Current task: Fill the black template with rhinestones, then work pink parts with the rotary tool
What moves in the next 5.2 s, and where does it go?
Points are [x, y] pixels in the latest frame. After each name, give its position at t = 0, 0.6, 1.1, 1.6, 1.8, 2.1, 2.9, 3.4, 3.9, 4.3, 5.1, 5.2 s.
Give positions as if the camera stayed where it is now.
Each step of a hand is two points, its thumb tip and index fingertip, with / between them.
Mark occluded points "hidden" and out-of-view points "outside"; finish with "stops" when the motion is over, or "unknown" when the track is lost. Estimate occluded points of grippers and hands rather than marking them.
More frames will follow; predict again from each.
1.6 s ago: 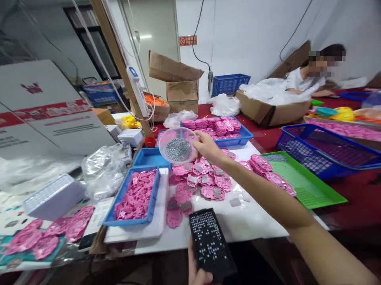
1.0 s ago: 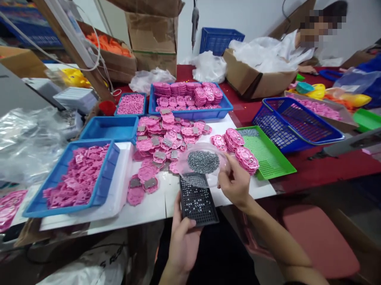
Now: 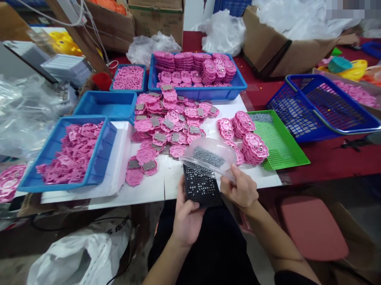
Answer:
clear round plastic bowl: [209, 158] [211, 161] [207, 148] [118, 69] [109, 81] [109, 88] [107, 103] stops
black perforated template tray: [201, 184] [201, 184] [189, 183] [181, 195] [176, 200] [165, 207] [179, 200] [201, 197] [209, 194] [206, 188] stops
left hand: [199, 203]/[187, 174] [197, 203]/[185, 175] [185, 205]/[174, 177] [170, 218]/[165, 188] [163, 226]/[161, 193] [150, 235]/[149, 200] [173, 227]/[164, 193] [195, 225]/[185, 187] [203, 221]/[190, 187] [202, 214]/[190, 181] [203, 218]/[186, 182] [201, 216]/[186, 181]
right hand: [223, 175]/[235, 169] [226, 178]/[238, 166] [223, 155]/[223, 133] [136, 76]/[133, 68] [116, 80]/[117, 78] unknown

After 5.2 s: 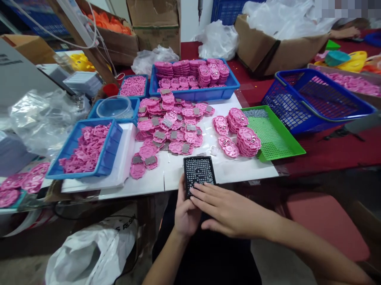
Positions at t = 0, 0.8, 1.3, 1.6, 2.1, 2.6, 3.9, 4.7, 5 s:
black perforated template tray: [200, 180] [210, 185] [211, 191] [206, 200] [220, 198] [230, 188] [225, 184] [226, 186] [224, 182]
left hand: [197, 203]/[184, 175] [202, 207]/[194, 175] [200, 206]/[202, 174] [195, 208]/[199, 179] [207, 211]/[209, 177] [216, 211]/[218, 175] [212, 207]/[207, 169] [212, 208]/[211, 172] [210, 206]/[206, 170]
right hand: [202, 226]/[190, 196] [211, 214]/[197, 183] [224, 167]/[214, 158] [224, 176]/[212, 169] [238, 176]/[227, 170] [226, 215]/[218, 183] [228, 210]/[216, 178] [227, 218]/[216, 185] [234, 242]/[215, 202]

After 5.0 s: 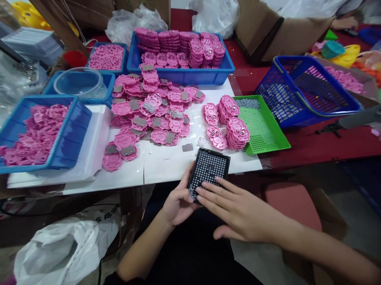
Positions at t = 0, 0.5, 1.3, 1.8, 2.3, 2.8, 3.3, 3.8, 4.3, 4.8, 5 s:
black perforated template tray: [208, 176] [208, 177] [208, 176] [210, 177] [213, 181] [213, 183] [208, 182] [211, 183] [211, 182] [212, 182] [209, 174]
left hand: [192, 202]/[191, 162] [192, 201]/[192, 162] [189, 202]/[194, 162] [189, 202]/[198, 163] [188, 203]/[201, 164] [188, 203]/[203, 166] [186, 200]/[200, 165] [192, 205]/[196, 165] [195, 208]/[193, 165] [191, 205]/[197, 164] [190, 202]/[195, 159]
right hand: [212, 238]/[196, 198] [207, 233]/[191, 197] [209, 233]/[191, 197] [213, 245]/[193, 201] [223, 245]/[200, 204] [231, 249]/[204, 209] [222, 238]/[199, 203] [206, 211]/[199, 180] [205, 210]/[199, 180] [220, 209]/[208, 189] [214, 214]/[201, 191]

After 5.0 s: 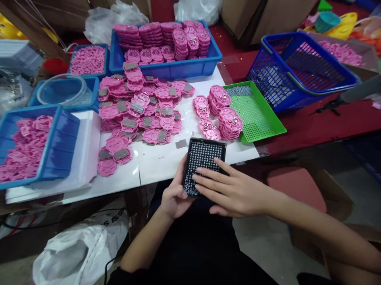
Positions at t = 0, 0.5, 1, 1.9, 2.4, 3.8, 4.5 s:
black perforated template tray: [204, 168] [186, 150] [183, 149] [173, 157] [178, 158] [183, 159] [181, 153]
left hand: [186, 198]/[189, 154] [182, 179]/[170, 142] [177, 176]/[165, 141] [175, 186]/[157, 156] [173, 188]/[160, 152] [173, 187]/[166, 149] [173, 185]/[161, 145]
right hand: [211, 207]/[197, 186] [200, 153]/[202, 128] [198, 150]/[191, 132] [177, 204]/[165, 178] [202, 208]/[183, 177] [209, 207]/[186, 175] [200, 200]/[183, 169]

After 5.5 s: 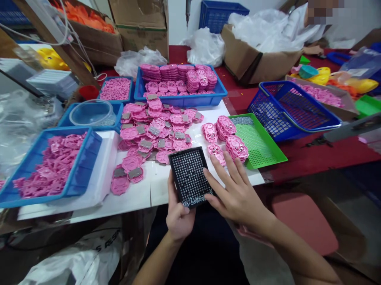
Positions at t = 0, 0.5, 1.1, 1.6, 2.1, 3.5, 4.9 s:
black perforated template tray: [192, 177] [201, 180] [228, 200] [229, 203] [227, 194] [264, 180] [255, 152]
left hand: [188, 211]/[172, 170] [187, 204]/[187, 167] [210, 221]/[215, 180] [209, 225]/[213, 181] [209, 221]/[204, 175] [289, 210]/[237, 177] [226, 177]/[226, 158]
right hand: [205, 198]/[205, 174] [229, 186]/[228, 168] [234, 173]/[228, 168] [235, 176]/[228, 169] [241, 190]/[240, 178] [259, 191]/[268, 150] [269, 161]/[245, 141]

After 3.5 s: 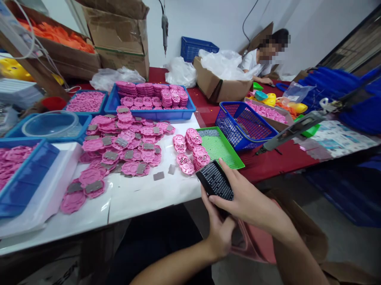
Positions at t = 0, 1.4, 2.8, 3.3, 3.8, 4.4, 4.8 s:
black perforated template tray: [217, 184] [219, 160] [224, 162] stops
pink plastic toy part: [185, 164] [185, 164] [185, 164] [185, 164] [184, 163] [168, 185] [165, 190]
left hand: [235, 209]/[200, 184] [192, 185]/[190, 166] [181, 195]/[185, 193] [192, 224]/[194, 218] [186, 221]/[191, 219] [154, 197]/[158, 189] [159, 195]/[159, 179]
right hand: [213, 195]/[219, 157] [230, 168]/[211, 150] [190, 179]/[188, 166] [185, 177]/[182, 167] [188, 178]/[184, 172] [181, 197]/[175, 194] [182, 194]/[173, 193]

